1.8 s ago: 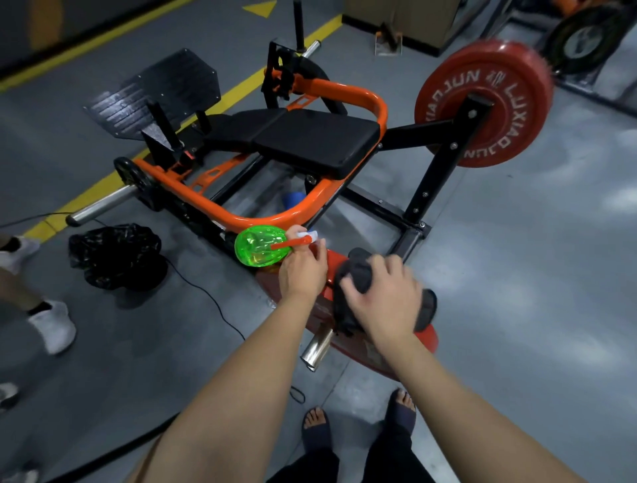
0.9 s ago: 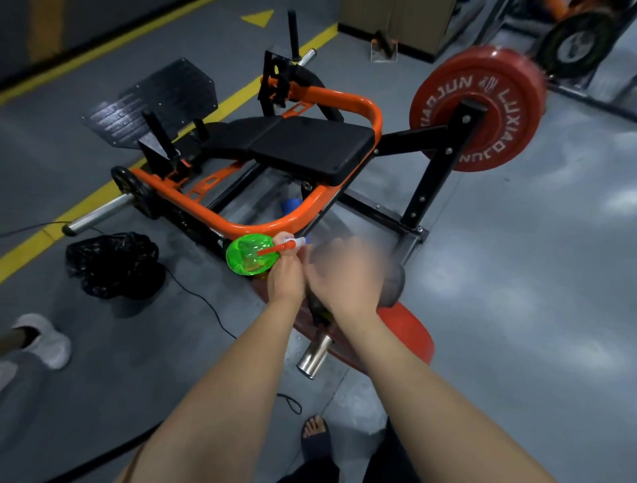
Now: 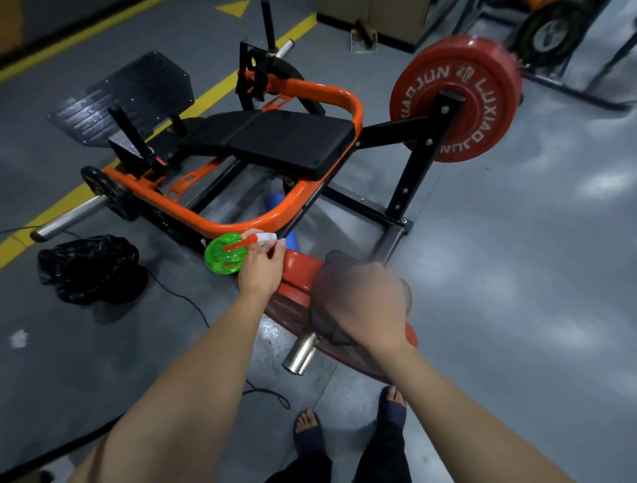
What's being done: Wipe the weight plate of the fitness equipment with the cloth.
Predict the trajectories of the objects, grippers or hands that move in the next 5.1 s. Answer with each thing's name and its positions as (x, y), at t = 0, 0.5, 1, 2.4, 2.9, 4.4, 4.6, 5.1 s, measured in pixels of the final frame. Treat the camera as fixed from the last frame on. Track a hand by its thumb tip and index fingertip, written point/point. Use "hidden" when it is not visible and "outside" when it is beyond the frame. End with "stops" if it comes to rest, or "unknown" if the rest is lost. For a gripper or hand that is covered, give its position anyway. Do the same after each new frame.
green spray bottle: (231, 252) (227, 254) (243, 256) (230, 254) (268, 250) (260, 250) (257, 249) (250, 245)
dark gray cloth: (336, 294) (338, 297) (332, 286) (321, 291) (353, 310) (383, 328) (341, 295) (387, 332)
pair of red Eleiko weight plates: (304, 304) (305, 300) (321, 323) (322, 319) (352, 341) (338, 315) (334, 333) (326, 311)
left hand: (280, 240)/(276, 243) (276, 240)/(269, 239) (307, 247)/(286, 247) (276, 245)/(278, 254) (325, 258)/(318, 245) (318, 250)/(301, 243) (313, 249)/(297, 246) (307, 246)/(300, 248)
right hand: (333, 297)/(347, 281) (335, 283)/(359, 281) (320, 293)/(335, 275) (312, 299)/(325, 277) (350, 296)/(348, 284) (381, 328)/(387, 313) (331, 294)/(344, 281) (400, 321)/(406, 317)

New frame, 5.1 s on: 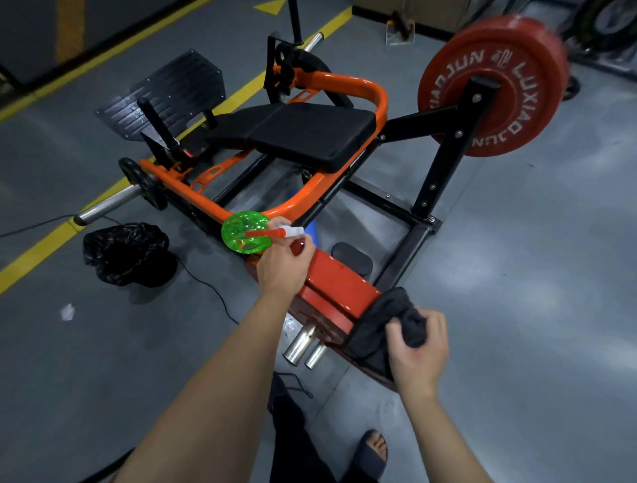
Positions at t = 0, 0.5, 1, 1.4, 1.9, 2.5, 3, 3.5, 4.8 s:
green spray bottle: (250, 232) (239, 232) (253, 244) (267, 249) (262, 242) (257, 240) (241, 236) (263, 248) (262, 236)
dark gray cloth: (382, 329) (342, 295) (386, 321) (366, 307) (367, 289) (409, 326) (392, 337) (354, 290) (423, 369)
pair of red Eleiko weight plates: (323, 304) (305, 287) (330, 307) (331, 317) (336, 319) (339, 311) (327, 302) (327, 319) (344, 314)
left hand: (307, 235)/(301, 238) (292, 230)/(293, 236) (319, 256)/(299, 235) (336, 259)/(316, 241) (327, 251)/(311, 245) (319, 246)/(307, 241) (295, 232)/(293, 235) (333, 248)/(310, 234) (329, 246)/(315, 241)
right hand: (396, 319)/(404, 315) (339, 295)/(350, 281) (400, 302)/(415, 310) (368, 306)/(379, 291) (358, 289)/(375, 279) (416, 317)/(427, 319) (399, 334)/(418, 327) (335, 302)/(353, 285) (434, 348)/(431, 357)

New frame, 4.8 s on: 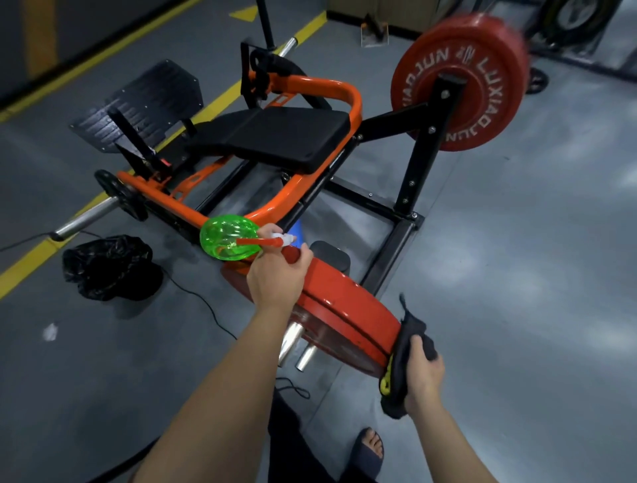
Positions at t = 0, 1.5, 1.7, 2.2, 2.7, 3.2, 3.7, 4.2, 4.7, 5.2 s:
green spray bottle: (235, 237) (228, 236) (227, 234) (203, 253) (237, 261) (226, 260) (222, 253) (213, 248) (236, 254) (228, 247)
dark gray cloth: (404, 359) (404, 344) (399, 349) (343, 287) (387, 326) (384, 326) (344, 290) (381, 319) (405, 359) (352, 285)
pair of red Eleiko weight plates: (320, 309) (314, 307) (314, 307) (302, 302) (332, 314) (324, 317) (312, 313) (308, 307) (328, 318) (314, 305)
left hand: (303, 243)/(289, 239) (290, 238)/(282, 238) (287, 236)/(282, 235) (275, 231)/(254, 233) (322, 251)/(280, 242) (307, 245)/(271, 239) (302, 241)/(266, 234) (284, 230)/(263, 243) (310, 242)/(275, 229) (301, 242)/(269, 229)
right hand: (413, 338)/(411, 347) (409, 319)/(413, 327) (408, 324)/(412, 334) (340, 282)/(364, 271) (400, 310)/(413, 318) (400, 313)/(411, 318) (350, 284)/(367, 278) (384, 301)/(401, 308) (408, 337)/(416, 345) (355, 278)/(375, 274)

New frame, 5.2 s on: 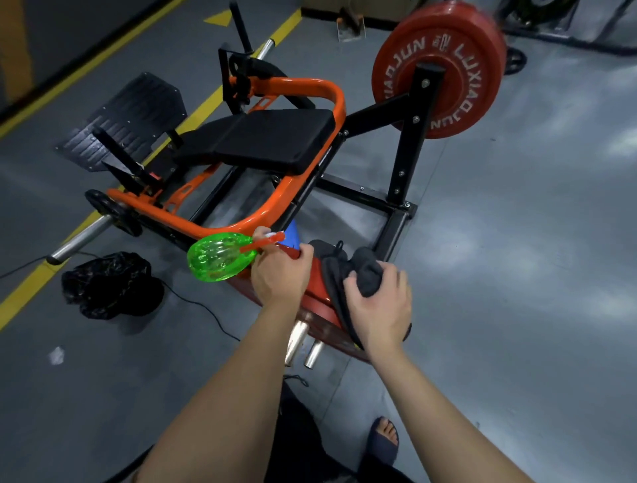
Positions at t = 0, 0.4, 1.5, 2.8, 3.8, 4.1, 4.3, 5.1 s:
green spray bottle: (226, 255) (211, 252) (226, 254) (206, 255) (226, 241) (228, 243) (221, 246) (214, 243)
dark gray cloth: (350, 281) (386, 321) (390, 305) (339, 294) (335, 290) (332, 286) (302, 275) (318, 281)
pair of red Eleiko weight plates: (316, 304) (310, 303) (320, 304) (292, 287) (299, 292) (300, 299) (306, 314) (289, 291)
left hand: (297, 243)/(265, 234) (274, 233)/(267, 240) (294, 242)/(265, 239) (260, 233)/(253, 244) (303, 231)/(274, 235) (295, 237)/(271, 245) (289, 233)/(270, 245) (271, 235)/(264, 248)
right hand: (353, 273)/(372, 268) (395, 309)/(409, 312) (394, 288)/(414, 297) (339, 297)/(357, 281) (336, 299)/(352, 281) (335, 281)/(359, 273) (293, 275)/(316, 255) (322, 274)/(346, 267)

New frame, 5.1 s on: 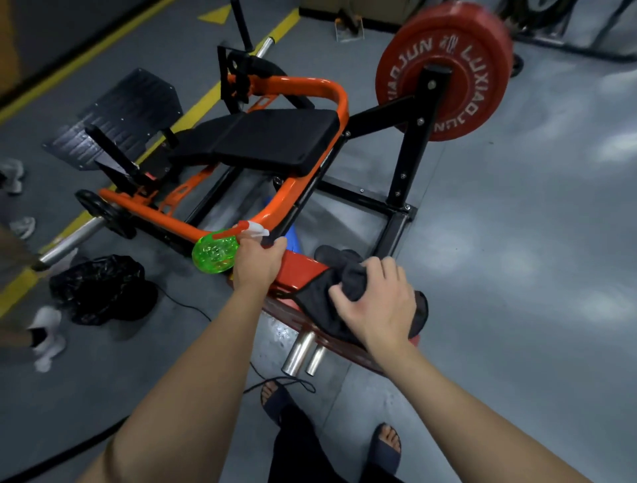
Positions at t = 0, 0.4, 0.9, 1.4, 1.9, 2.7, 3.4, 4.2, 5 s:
green spray bottle: (219, 250) (218, 231) (234, 271) (232, 270) (222, 268) (215, 260) (196, 263) (229, 267) (186, 272)
dark gray cloth: (333, 292) (317, 280) (345, 295) (358, 299) (400, 317) (397, 305) (308, 257) (366, 286) (342, 342)
pair of red Eleiko weight plates: (299, 301) (295, 306) (325, 334) (327, 326) (329, 315) (317, 310) (296, 306) (331, 312) (283, 314)
left hand: (280, 242)/(272, 255) (284, 230)/(254, 237) (311, 254)/(271, 253) (320, 253)/(272, 247) (302, 248)/(260, 248) (286, 241)/(255, 248) (243, 237)/(245, 251) (299, 253)/(280, 243) (243, 252)/(238, 270)
right hand: (338, 284)/(362, 277) (310, 276)/(342, 259) (344, 289)/(370, 276) (367, 270)/(387, 276) (401, 286)/(417, 299) (408, 289)/(414, 293) (296, 246)/(326, 236) (373, 264)/(392, 266) (347, 311)/(366, 318)

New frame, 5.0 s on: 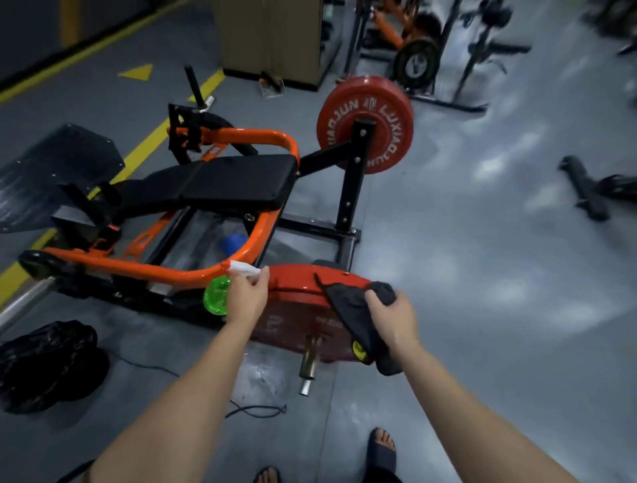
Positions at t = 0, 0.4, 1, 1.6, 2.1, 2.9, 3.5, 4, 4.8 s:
green spray bottle: (220, 293) (211, 293) (243, 295) outside outside outside (173, 420) (155, 411) (233, 291)
dark gray cloth: (364, 319) (255, 341) (197, 412) outside outside (104, 463) (104, 450) (87, 439) (246, 377)
pair of red Eleiko weight plates: (307, 314) (325, 325) stops
left hand: (269, 267)/(264, 284) (260, 284)/(271, 276) (225, 372)/(272, 332) outside/(253, 462) (123, 476)/(153, 472) (138, 438)/(163, 426) (153, 428)/(199, 365) (149, 383)/(159, 364) (235, 284)/(238, 278)
right hand: (366, 293)/(376, 298) (252, 260)/(254, 280) (288, 391)/(294, 315) (285, 433)/(311, 401) (277, 440)/(285, 442) (310, 482)/(312, 480) (163, 368)/(154, 326) (94, 337)/(140, 276) (267, 357)/(276, 355)

